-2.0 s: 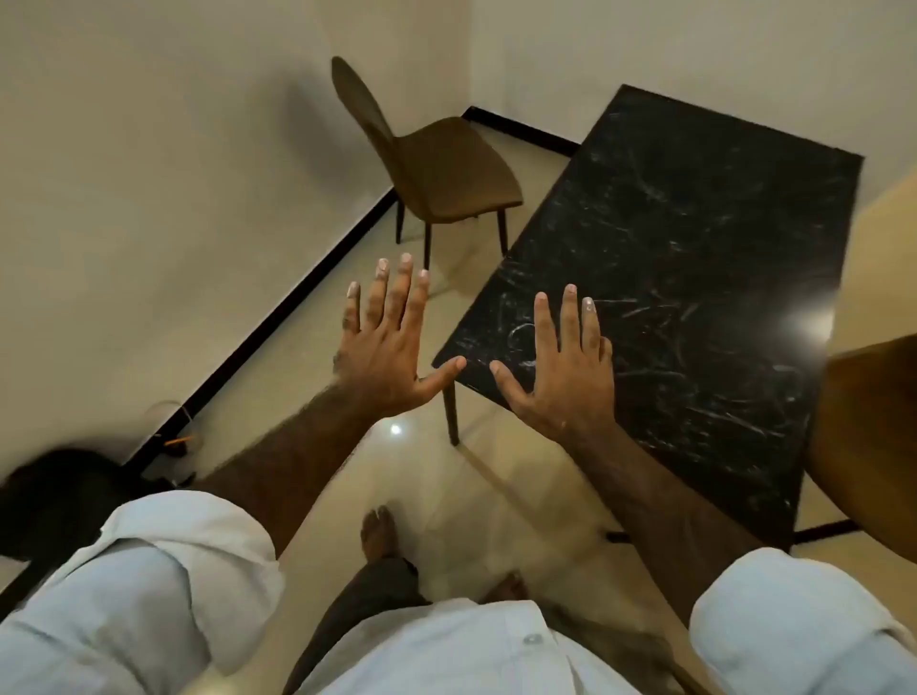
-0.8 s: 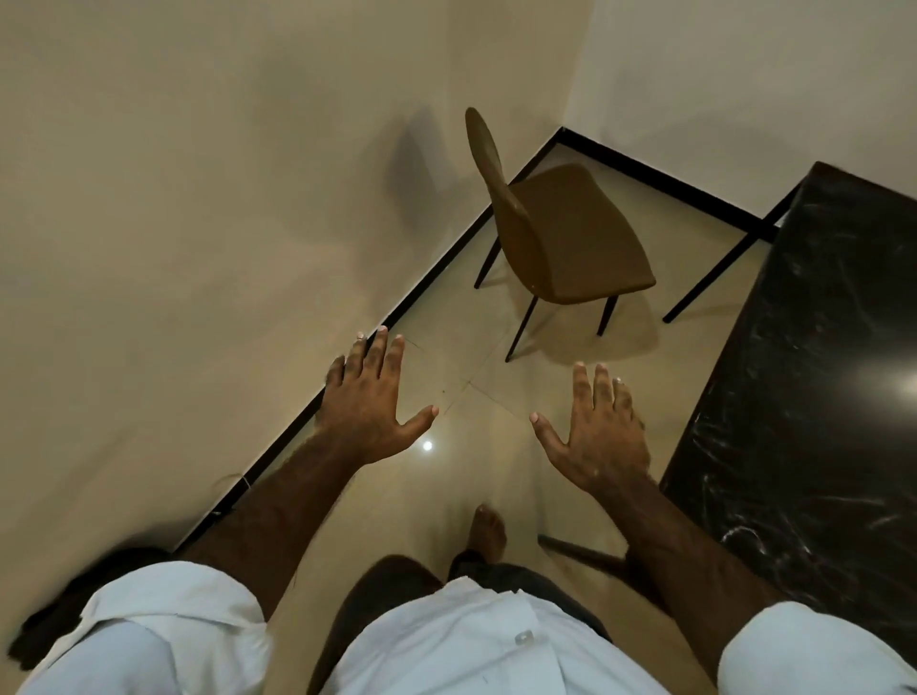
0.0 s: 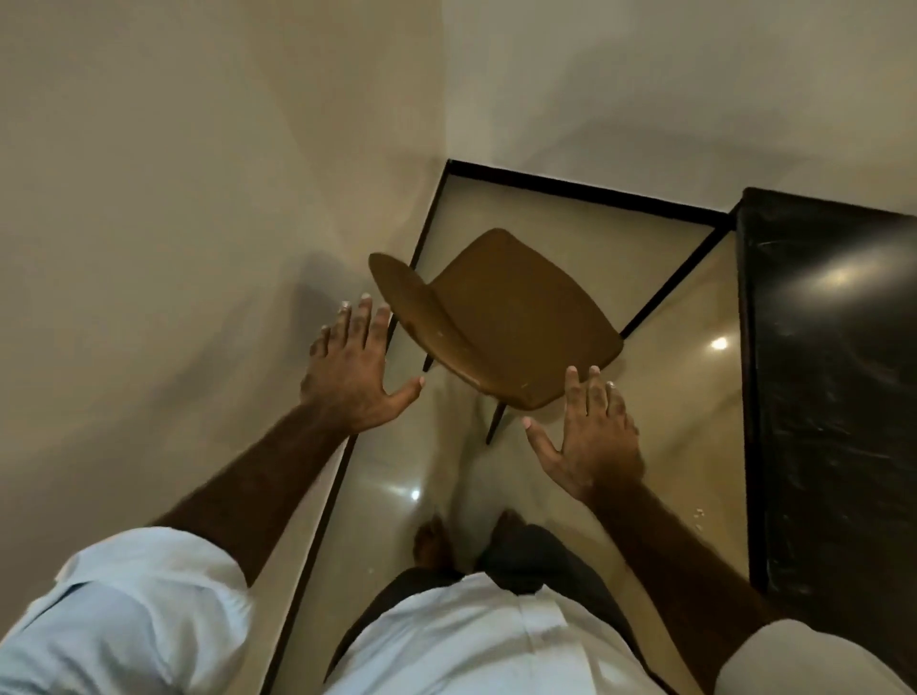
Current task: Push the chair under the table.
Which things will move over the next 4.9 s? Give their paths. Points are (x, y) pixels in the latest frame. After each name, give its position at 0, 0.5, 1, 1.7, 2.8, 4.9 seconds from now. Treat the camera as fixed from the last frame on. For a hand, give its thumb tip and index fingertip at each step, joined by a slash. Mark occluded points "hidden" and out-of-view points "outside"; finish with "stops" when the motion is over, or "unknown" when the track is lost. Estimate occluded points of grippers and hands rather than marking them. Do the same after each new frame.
brown chair with black legs: (473, 330) (473, 330) (473, 330) (475, 345) (580, 357) (642, 428)
left hand: (426, 376)/(379, 300) (467, 253)/(436, 190) (470, 252)/(453, 233) (440, 289)/(419, 298) (570, 279)/(555, 270) (694, 352)/(680, 346)
right hand: (528, 417)/(579, 366) (561, 320)/(610, 295) (541, 317)/(594, 319) (507, 371)/(503, 402) (592, 413)/(577, 429) (683, 490)/(663, 502)

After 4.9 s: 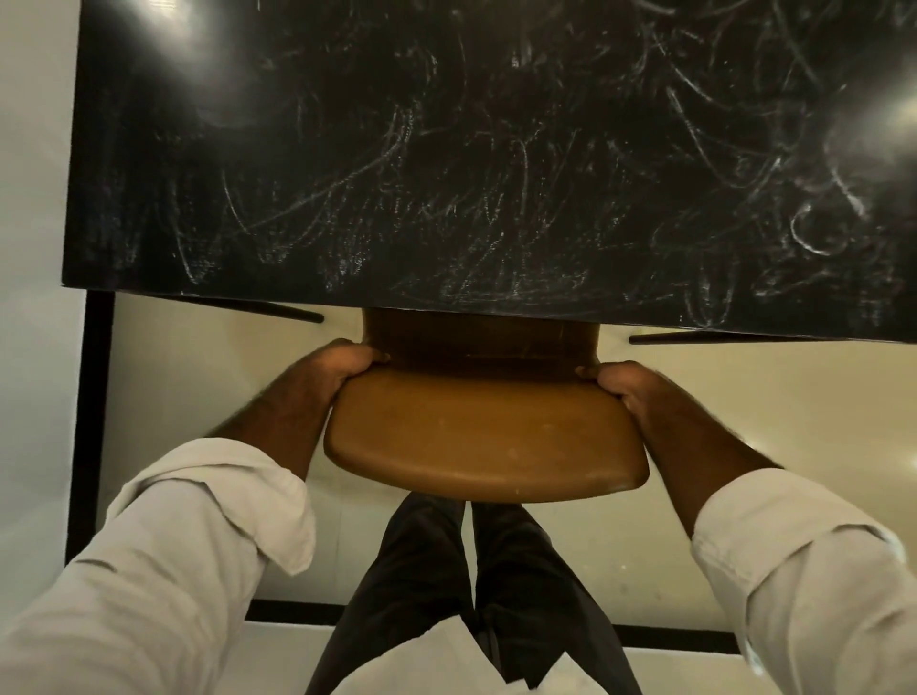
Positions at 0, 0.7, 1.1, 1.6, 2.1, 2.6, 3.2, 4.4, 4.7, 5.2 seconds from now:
left hand: (389, 355)/(376, 364) (420, 506)/(414, 424) (417, 496)/(402, 441) (465, 527)/(444, 449) (866, 632)/(778, 483) outside outside outside outside outside
right hand: (574, 369)/(582, 379) (544, 521)/(558, 458) (556, 553)/(566, 482) (564, 525)/(582, 465) outside outside outside outside outside outside

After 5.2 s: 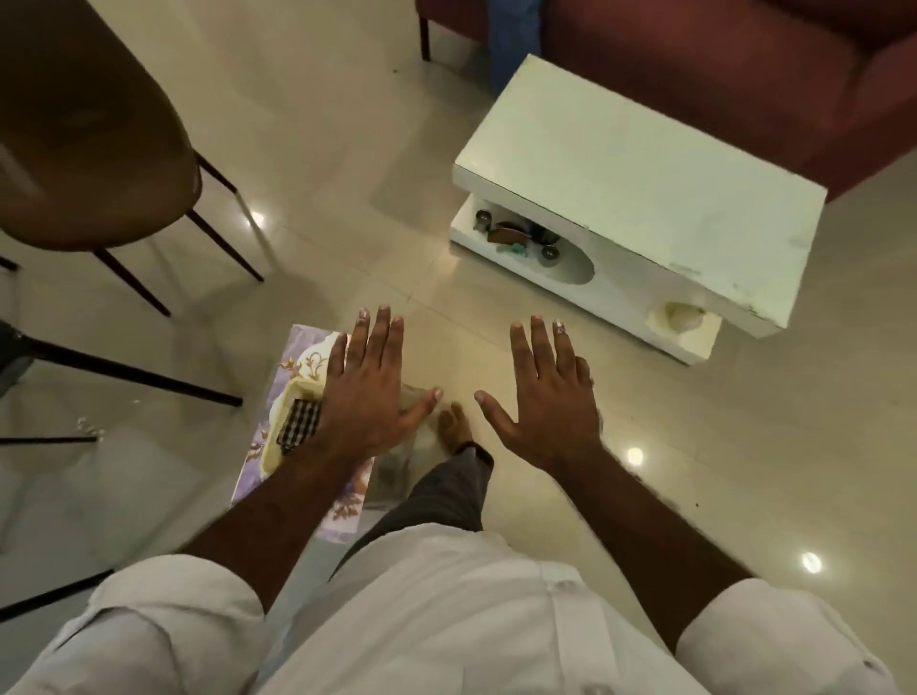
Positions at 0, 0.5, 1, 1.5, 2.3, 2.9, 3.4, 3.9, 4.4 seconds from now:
brown chair with black legs: (79, 136) (79, 136) (79, 136) (79, 136) (79, 136) (79, 136) (79, 136) (57, 87) (54, 87)
left hand: (438, 387)/(392, 315) (395, 232)/(336, 195) (357, 112)/(288, 95) (222, 19)/(155, 24) outside outside outside/(49, 29) outside/(89, 29) outside/(80, 15)
right hand: (481, 388)/(523, 326) (434, 204)/(452, 144) (382, 92)/(373, 45) outside outside outside outside outside outside

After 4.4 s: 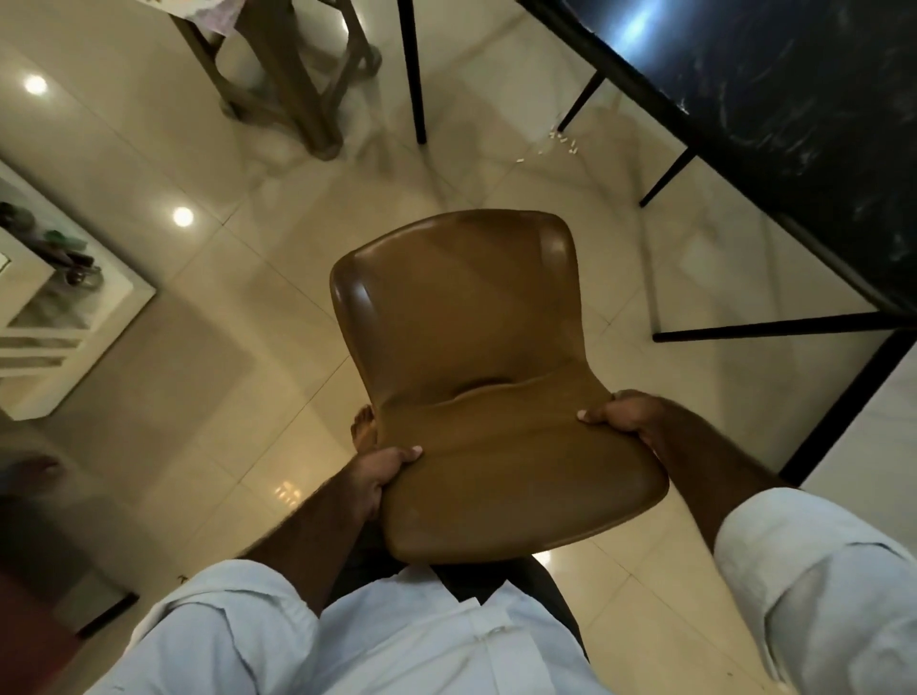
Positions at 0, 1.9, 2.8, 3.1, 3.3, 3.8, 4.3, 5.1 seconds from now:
brown chair with black legs: (487, 390) (542, 244) (542, 242) (555, 220) (556, 219) (553, 222) (559, 218) (581, 180)
left hand: (427, 451)/(404, 452) (513, 111)/(506, 113) (547, 117)/(531, 97) (566, 158)/(564, 125) (572, 141)/(552, 151) (550, 177)/(548, 156) (566, 165)/(557, 149) (535, 163)/(541, 118)
right hand: (572, 420)/(598, 419) (654, 228)/(654, 263) (636, 216)/(661, 231) (605, 168)/(625, 196) (618, 160)/(623, 206) unknown

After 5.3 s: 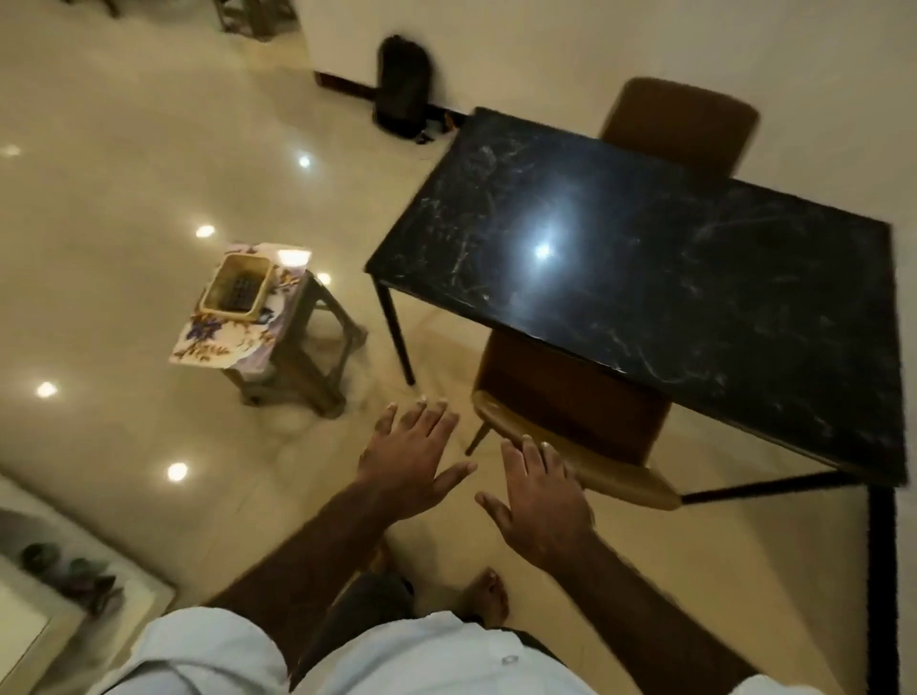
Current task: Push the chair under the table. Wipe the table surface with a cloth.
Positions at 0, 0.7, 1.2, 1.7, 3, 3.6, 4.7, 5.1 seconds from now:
left hand: (478, 459)/(455, 406) (4, 435)/outside outside outside (166, 10)/outside (290, 27)/(331, 12) (265, 175)/(264, 213) (248, 247)/(226, 273)
right hand: (475, 490)/(507, 441) (64, 403)/(85, 315) outside outside (186, 32)/(224, 25) (287, 40)/(309, 51) (251, 178)/(206, 195) (231, 242)/(203, 257)

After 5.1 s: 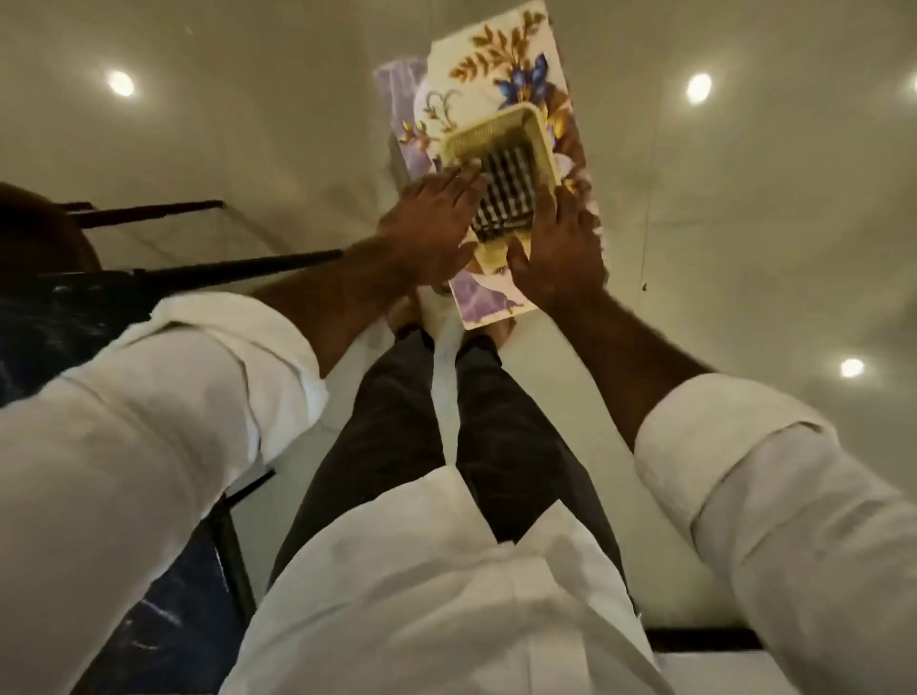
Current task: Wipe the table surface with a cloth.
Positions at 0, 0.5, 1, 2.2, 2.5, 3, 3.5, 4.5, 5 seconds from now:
checkered cloth with fringe: (504, 189) (511, 187) (511, 205) (19, 428) (57, 401) (50, 383) outside (86, 435) (112, 515)
left hand: (473, 243)/(477, 171) (485, 189)/(493, 137) (481, 206)/(485, 202) (91, 529)/outside (104, 488)/(23, 486) (112, 464)/(38, 476) (115, 463)/(39, 477) (119, 519)/(53, 531) (116, 571)/(59, 576)
right hand: (514, 237)/(551, 184) (502, 213)/(523, 207) (539, 176)/(506, 193) (24, 421)/outside (53, 394)/(6, 347) (87, 440)/(21, 395) (12, 395)/outside (128, 481)/(60, 441) (146, 554)/(86, 523)

